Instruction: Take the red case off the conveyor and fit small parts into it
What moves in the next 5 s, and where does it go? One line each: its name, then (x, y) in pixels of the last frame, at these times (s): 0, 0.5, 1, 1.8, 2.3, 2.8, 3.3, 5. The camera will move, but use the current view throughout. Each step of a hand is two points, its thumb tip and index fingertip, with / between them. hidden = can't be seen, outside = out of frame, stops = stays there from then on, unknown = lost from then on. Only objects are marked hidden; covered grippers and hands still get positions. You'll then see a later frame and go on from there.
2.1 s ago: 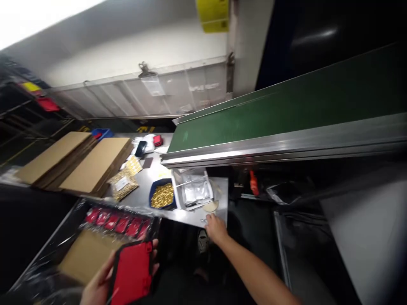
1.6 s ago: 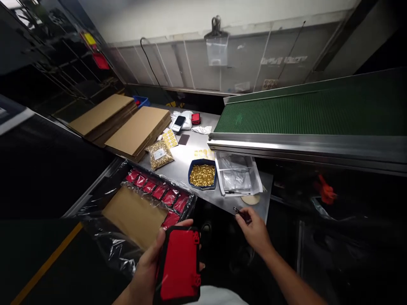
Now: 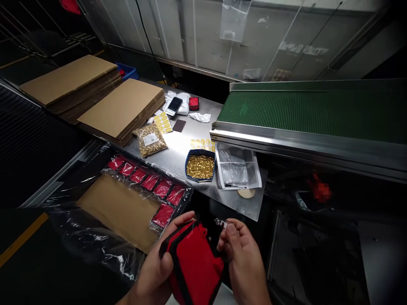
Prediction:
red and black plastic case: (194, 263) (221, 278) (226, 278) (209, 261) (203, 257) (219, 265) (216, 266) (208, 249)
small metal clippers: (222, 224) hidden hidden (258, 231) (258, 217) (256, 232) (248, 233) (265, 235)
left hand: (167, 250)/(190, 215) (191, 230)/(202, 224) (209, 246)/(231, 240) (183, 227)/(224, 237) (183, 227)/(216, 234) (209, 265)/(221, 224) (208, 271)/(221, 227) (192, 223)/(216, 222)
right hand: (229, 228)/(226, 226) (244, 219)/(237, 228) (285, 279)/(265, 250) (241, 213)/(244, 210) (245, 213)/(249, 213) (236, 222)/(237, 225) (235, 222)/(236, 226) (249, 218)/(246, 217)

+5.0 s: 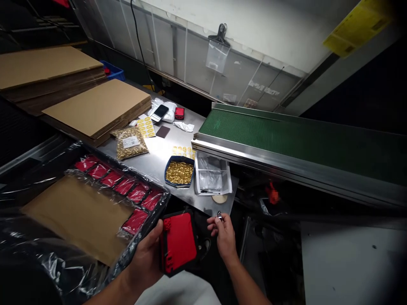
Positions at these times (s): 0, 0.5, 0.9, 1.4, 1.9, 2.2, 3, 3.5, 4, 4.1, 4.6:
red and black plastic case: (179, 242) (167, 253) (173, 251) (190, 254) (190, 268) (185, 262) (172, 276) (173, 281) (156, 285) (161, 286) (166, 266)
small metal clippers: (219, 219) (228, 202) (243, 210) (230, 254) (224, 268) (226, 268) (227, 208) (226, 222) (228, 219) (228, 218) (182, 231)
beige half-round pad: (220, 198) (219, 198) (236, 206) (210, 243) (204, 253) (206, 254) (221, 202) stops
left hand: (167, 220)/(188, 220) (159, 235)/(172, 234) (167, 232)/(176, 233) (184, 225)/(197, 226) (185, 232)/(201, 239) (182, 228)/(198, 235) (150, 255)/(182, 228) (172, 262)/(180, 253) (157, 246)/(160, 257) (163, 244)/(177, 250) (151, 226)/(174, 227)
right hand: (218, 218)/(216, 218) (223, 197)/(230, 203) (236, 200)/(235, 208) (214, 255)/(210, 246) (215, 260)/(210, 256) (208, 264)/(202, 260) (223, 203)/(223, 212) (226, 216)/(226, 220) (227, 220)/(228, 220) (224, 219)/(225, 219) (181, 234)/(180, 233)

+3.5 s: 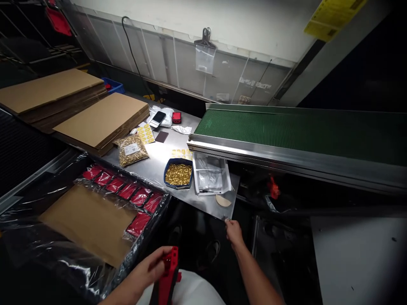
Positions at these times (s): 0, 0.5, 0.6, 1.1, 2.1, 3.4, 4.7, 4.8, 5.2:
red and black plastic case: (168, 278) (150, 282) (156, 283) (161, 263) (150, 286) (161, 271) (160, 270) (159, 268) (174, 257)
small metal clippers: (227, 220) (229, 217) (228, 216) (174, 228) (151, 250) (167, 236) outside (180, 250) (196, 224)
left hand: (165, 259)/(177, 251) (151, 244)/(155, 255) (158, 242)/(171, 248) (146, 226)/(169, 226) (143, 233)/(168, 235) (141, 228)/(170, 226) (143, 224)/(173, 227) (143, 227)/(166, 226) (156, 250)/(167, 232)
right hand: (227, 213)/(227, 218) (228, 217)/(230, 218) (224, 216)/(226, 217) (172, 231)/(173, 231) (153, 255)/(148, 254) (168, 249)/(167, 237) outside/(149, 300) (187, 246)/(177, 243) (200, 218)/(193, 221)

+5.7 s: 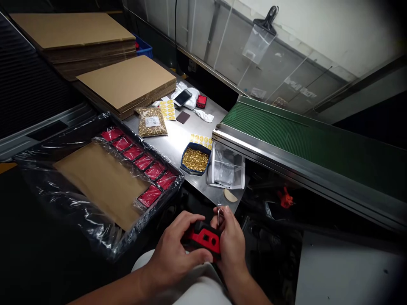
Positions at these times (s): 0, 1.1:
small metal clippers: (219, 213) (230, 211)
left hand: (212, 253)/(207, 221) (200, 244)/(197, 222)
right hand: (226, 208)/(213, 212) (238, 208)/(226, 216)

